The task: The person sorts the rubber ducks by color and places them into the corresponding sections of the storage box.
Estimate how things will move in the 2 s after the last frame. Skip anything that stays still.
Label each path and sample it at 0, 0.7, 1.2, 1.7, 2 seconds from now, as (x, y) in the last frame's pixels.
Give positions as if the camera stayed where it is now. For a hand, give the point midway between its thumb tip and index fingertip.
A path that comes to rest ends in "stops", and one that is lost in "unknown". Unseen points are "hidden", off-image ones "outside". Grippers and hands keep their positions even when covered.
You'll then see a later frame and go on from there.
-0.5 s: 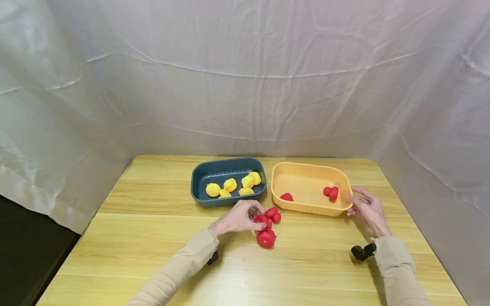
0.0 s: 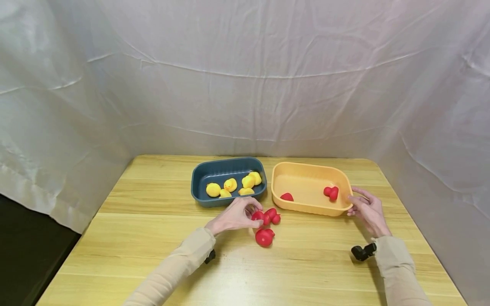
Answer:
red rubber duck: (260, 218) (259, 210) (265, 201) (274, 194) (281, 187)
left hand: (262, 216) (261, 212) (266, 203) (276, 196) (282, 190)

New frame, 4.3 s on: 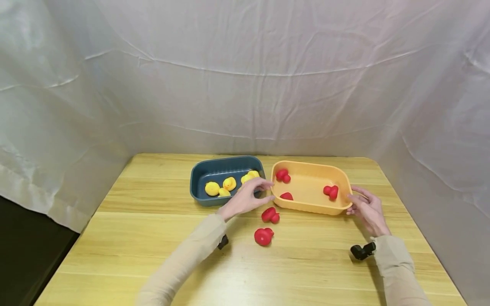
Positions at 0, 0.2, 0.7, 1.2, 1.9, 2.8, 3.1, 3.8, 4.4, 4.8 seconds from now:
red rubber duck: (263, 236) (263, 236) (263, 236) (263, 236) (264, 237) (264, 234) (264, 231) (263, 225) (268, 215) (274, 210)
left hand: (275, 193) (269, 205) (269, 223) (266, 229) (265, 235) (263, 233) (262, 230) (266, 223) (272, 216) (277, 210)

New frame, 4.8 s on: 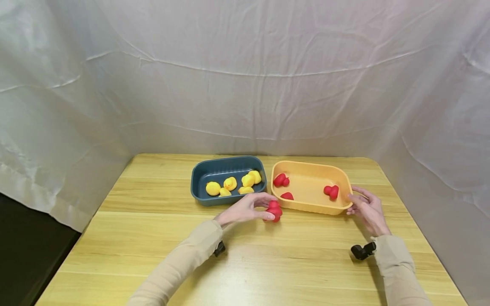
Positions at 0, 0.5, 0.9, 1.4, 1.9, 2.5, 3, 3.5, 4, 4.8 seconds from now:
red rubber duck: (274, 210) (280, 200) (284, 195) (290, 189) (294, 187) (300, 188) (304, 188) (299, 189) stops
left hand: (277, 209) (285, 200) (289, 195) (295, 190) (299, 187) (305, 188) (309, 188) (305, 187) (281, 198) (273, 212)

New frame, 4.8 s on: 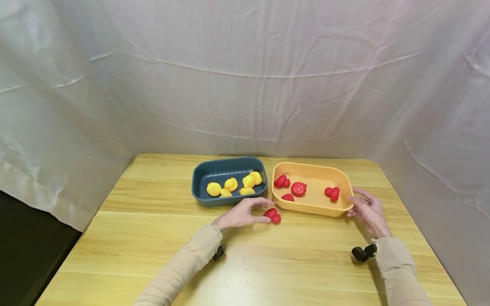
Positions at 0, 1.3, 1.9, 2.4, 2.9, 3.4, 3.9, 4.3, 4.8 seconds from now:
red rubber duck: (273, 216) (273, 216) (271, 218) (272, 218) (275, 215) (276, 209) (286, 201) (294, 198) (302, 193)
left hand: (274, 213) (273, 218) (275, 219) (276, 220) (277, 218) (278, 211) (288, 205) (296, 201) (304, 197)

